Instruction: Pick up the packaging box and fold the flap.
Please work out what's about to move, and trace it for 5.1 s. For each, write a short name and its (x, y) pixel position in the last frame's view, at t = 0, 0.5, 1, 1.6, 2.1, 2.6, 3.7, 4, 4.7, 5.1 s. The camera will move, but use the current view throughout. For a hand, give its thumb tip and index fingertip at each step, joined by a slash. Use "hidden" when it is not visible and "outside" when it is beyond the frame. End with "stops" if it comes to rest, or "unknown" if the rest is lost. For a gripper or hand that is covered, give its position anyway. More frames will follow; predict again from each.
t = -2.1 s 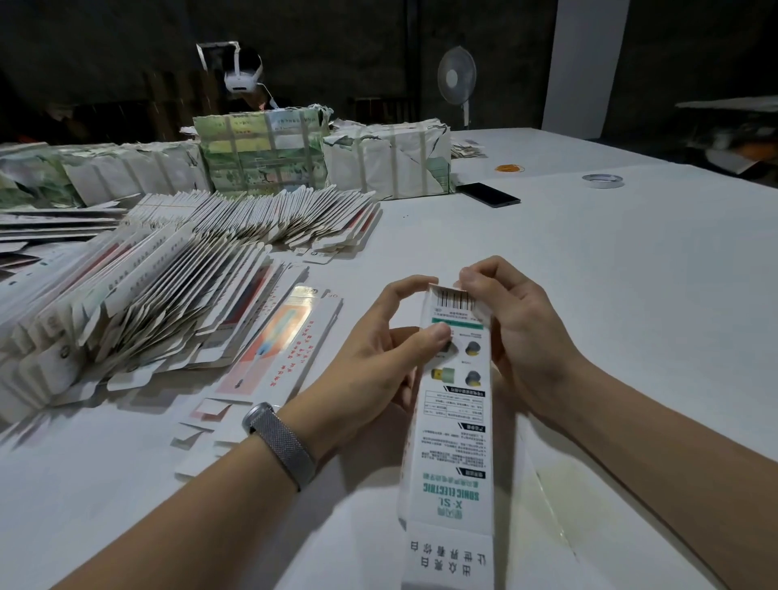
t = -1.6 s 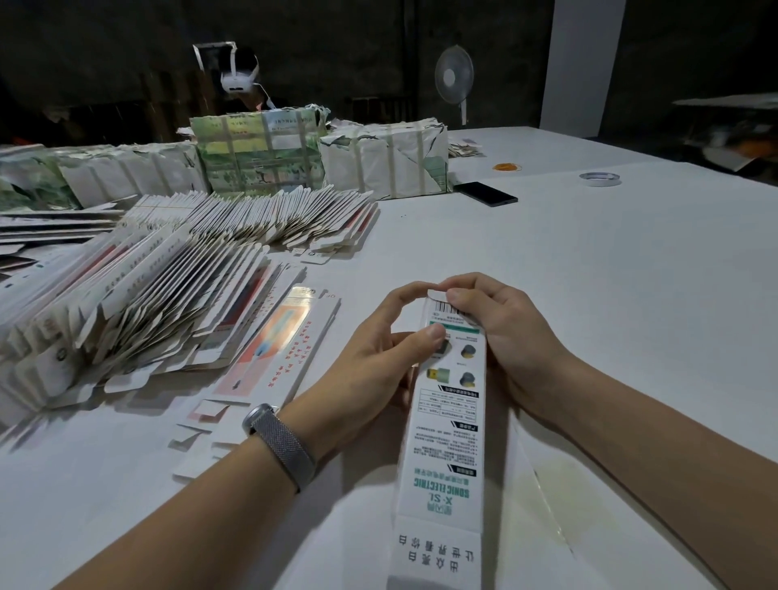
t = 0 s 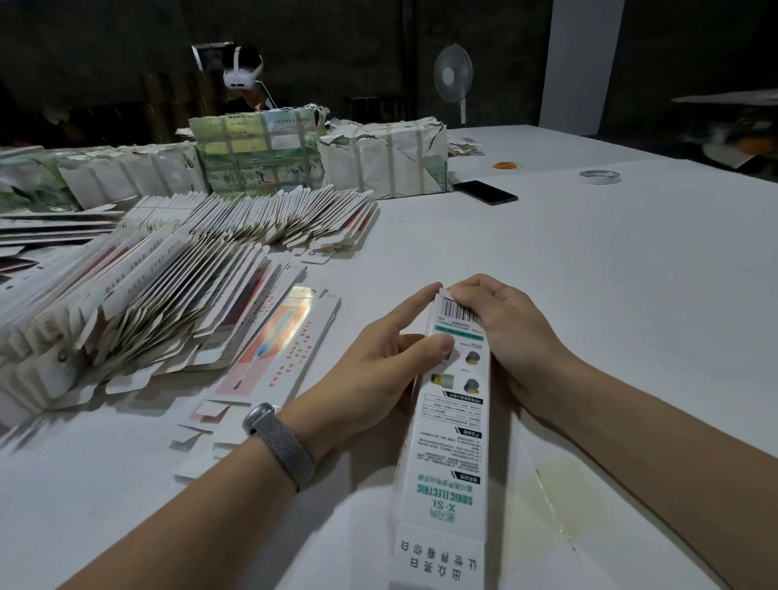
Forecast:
white printed toothbrush box: (450, 426) (446, 431) (440, 429) (439, 402) (438, 404) (458, 363) outside outside hidden hidden
white printed toothbrush box: (267, 349) (267, 349) (267, 349) (267, 349) (267, 349) (267, 349) (267, 349) (267, 349) (267, 349) (227, 383)
left hand: (452, 340)/(443, 282) (450, 346)/(446, 283) (450, 337)/(444, 293) (423, 315)/(414, 279) (421, 314)/(415, 280) (414, 297)/(373, 268) (385, 334)/(385, 344) (413, 348)/(418, 359) (351, 329)/(340, 299) (320, 317)/(345, 272)
right hand: (448, 289)/(450, 312) (449, 290)/(446, 309) (460, 272)/(443, 303) (440, 295)/(449, 278) (441, 293)/(450, 280) (406, 342)/(411, 274) outside (573, 273)/(565, 269) (425, 330)/(413, 327) (423, 333)/(411, 330)

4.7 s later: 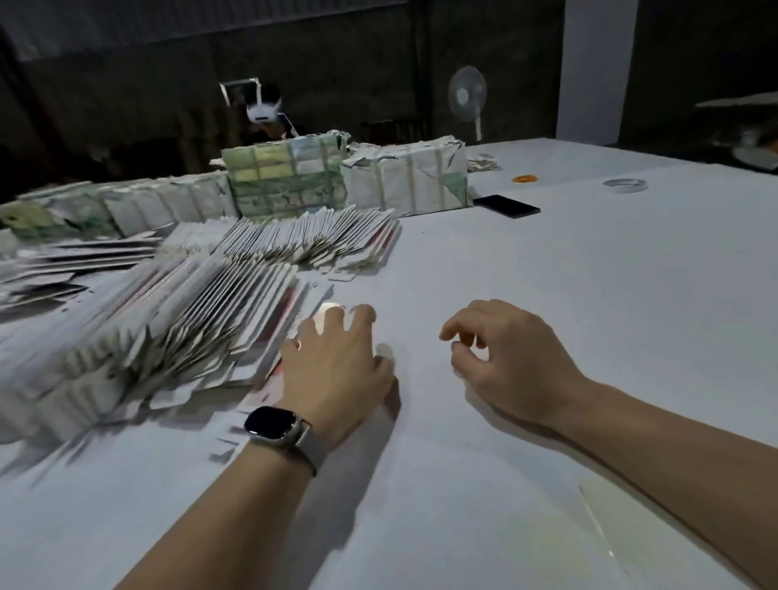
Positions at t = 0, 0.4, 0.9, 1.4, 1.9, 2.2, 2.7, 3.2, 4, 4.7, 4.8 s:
white printed toothbrush box: (270, 389) (265, 398) (431, 328) (428, 363) (431, 382) (441, 389) (460, 393) (458, 403) (465, 413) stops
left hand: (381, 345)/(369, 315) (351, 333)/(374, 288) (398, 294)/(421, 265) (408, 307)/(419, 290) (380, 290)/(450, 307) (395, 284)/(466, 314) (437, 306)/(458, 314) (429, 286)/(459, 306) (435, 316)/(436, 311) (446, 319)/(446, 313) (449, 314)/(445, 312)
right hand: (455, 344)/(443, 341) (453, 347)/(441, 344) (438, 317)/(411, 315) (455, 306)/(437, 296) (445, 318)/(420, 328) (443, 330)/(421, 340) (460, 307)/(436, 303) (456, 314)/(452, 272) (455, 320)/(448, 299) (459, 323)/(456, 308) (460, 322)/(457, 302)

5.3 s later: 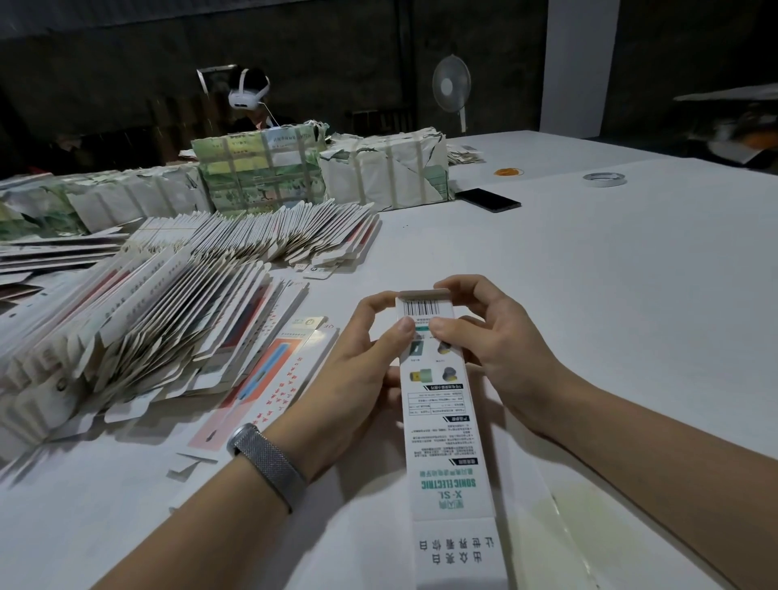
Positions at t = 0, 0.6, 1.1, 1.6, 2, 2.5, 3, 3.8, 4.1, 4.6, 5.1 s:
white printed toothbrush box: (441, 421) (452, 435) (450, 439) (454, 450) (443, 455) (437, 456) (437, 459) (447, 473) (436, 476) (409, 469) (408, 458)
left hand: (413, 316)/(415, 308) (431, 330)/(425, 315) (431, 335)/(429, 316) (437, 345)/(434, 320) (441, 352)/(435, 317) (437, 350)/(443, 313) (439, 350)/(440, 312) (445, 357)/(448, 324) (438, 357)/(440, 334) (434, 354)/(443, 333) (430, 346)/(432, 331)
right hand: (432, 321)/(433, 293) (447, 286)/(462, 318) (441, 310)/(439, 320) (438, 311)/(443, 325) (440, 314)/(441, 327) (439, 313)/(442, 327) (439, 316)/(445, 330) (433, 319)/(469, 336) (434, 323)/(474, 335) (440, 332)/(461, 341) (439, 320)/(438, 334)

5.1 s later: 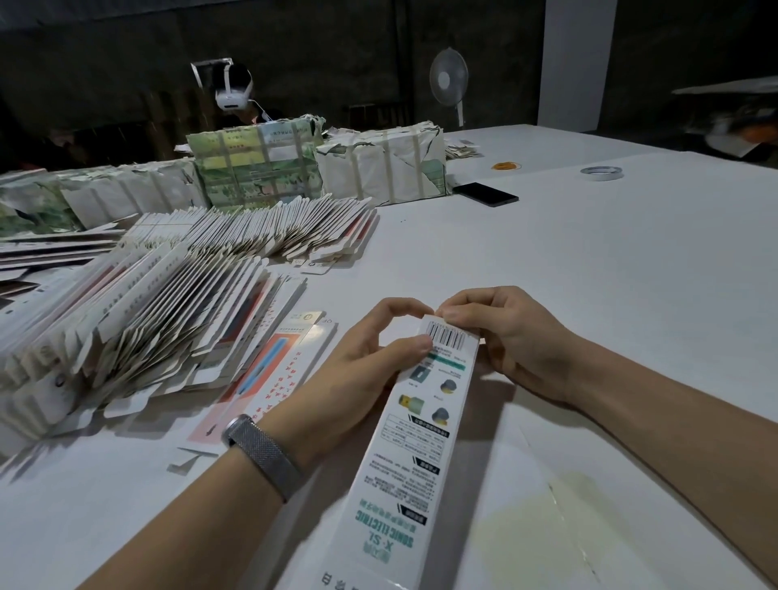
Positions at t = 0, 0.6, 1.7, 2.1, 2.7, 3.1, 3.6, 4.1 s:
white printed toothbrush box: (407, 450) (425, 427) (428, 428) (425, 426) (421, 424) (440, 402) (717, 314) outside
left hand: (429, 339)/(431, 324) (409, 316)/(408, 300) (411, 318)/(411, 308) (411, 318)/(414, 301) (414, 315)/(412, 300) (386, 301)/(374, 284) (408, 331)/(397, 282) (393, 362)/(398, 338)
right hand: (438, 314)/(436, 328) (429, 318)/(440, 287) (428, 310)/(438, 302) (433, 313)/(440, 307) (424, 310)/(435, 306) (385, 369)/(403, 286) (649, 288)/(647, 238) outside

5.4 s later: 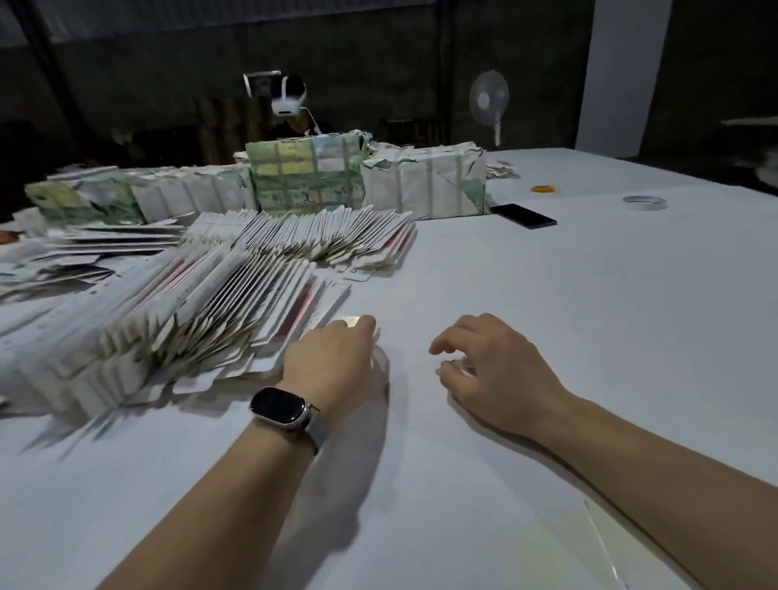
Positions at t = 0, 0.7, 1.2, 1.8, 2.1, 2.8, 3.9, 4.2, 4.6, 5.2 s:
white printed toothbrush box: (304, 371) (408, 342) (457, 368) (457, 377) (459, 380) (467, 395) (468, 403) (473, 416) stops
left hand: (361, 353)/(368, 330) (394, 294)/(392, 266) (415, 298)/(457, 312) (411, 294)/(453, 311) (418, 301)/(459, 317) (439, 312)/(447, 331) (435, 315)/(443, 298) (439, 323)/(451, 306) (445, 316)/(454, 308) (445, 318)/(446, 316)
right hand: (443, 360)/(429, 351) (426, 347)/(415, 310) (448, 311)/(448, 277) (446, 323)/(448, 278) (446, 324)/(444, 272) (462, 311)/(457, 282) (454, 314)/(451, 291) (468, 300)/(462, 316) (467, 300)/(461, 308) (466, 304)/(470, 298)

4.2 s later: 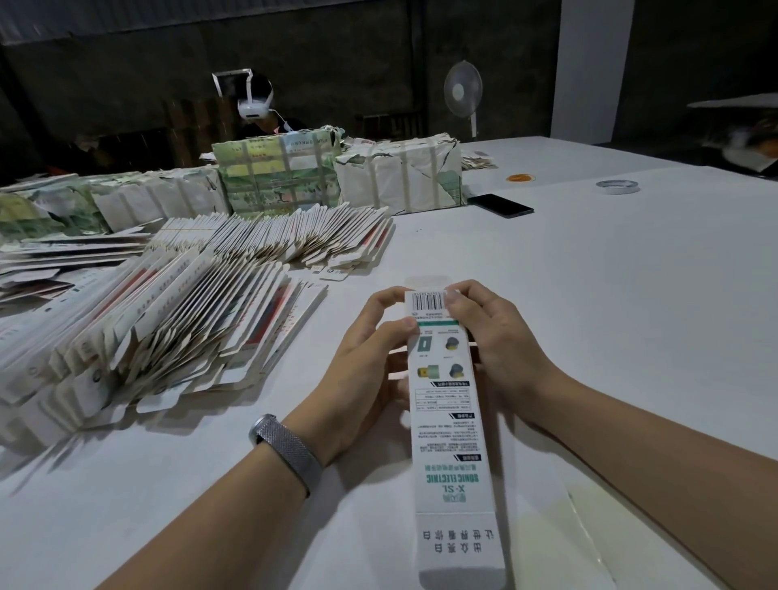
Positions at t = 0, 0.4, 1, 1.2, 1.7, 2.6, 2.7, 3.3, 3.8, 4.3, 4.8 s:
white printed toothbrush box: (447, 420) (445, 420) (451, 423) (450, 422) (451, 422) (458, 419) (458, 419) (455, 422) (461, 429) (465, 432) (469, 435)
left hand: (414, 321)/(425, 303) (419, 314)/(429, 305) (419, 316)/(421, 314) (417, 317)/(409, 305) (415, 317)/(420, 310) (419, 315)/(419, 309) (420, 315)/(418, 308) (417, 316)/(426, 309) (426, 323)/(433, 312) (436, 325)/(434, 314) (439, 331)/(438, 316)
right hand: (444, 295)/(437, 312) (443, 296)/(436, 304) (442, 300)/(446, 294) (444, 301)/(450, 285) (437, 303)/(427, 306) (433, 303)/(427, 307) (432, 303)/(432, 304) (448, 291)/(442, 310) (444, 309)/(440, 321) (434, 314)/(434, 328) (426, 317)/(438, 329)

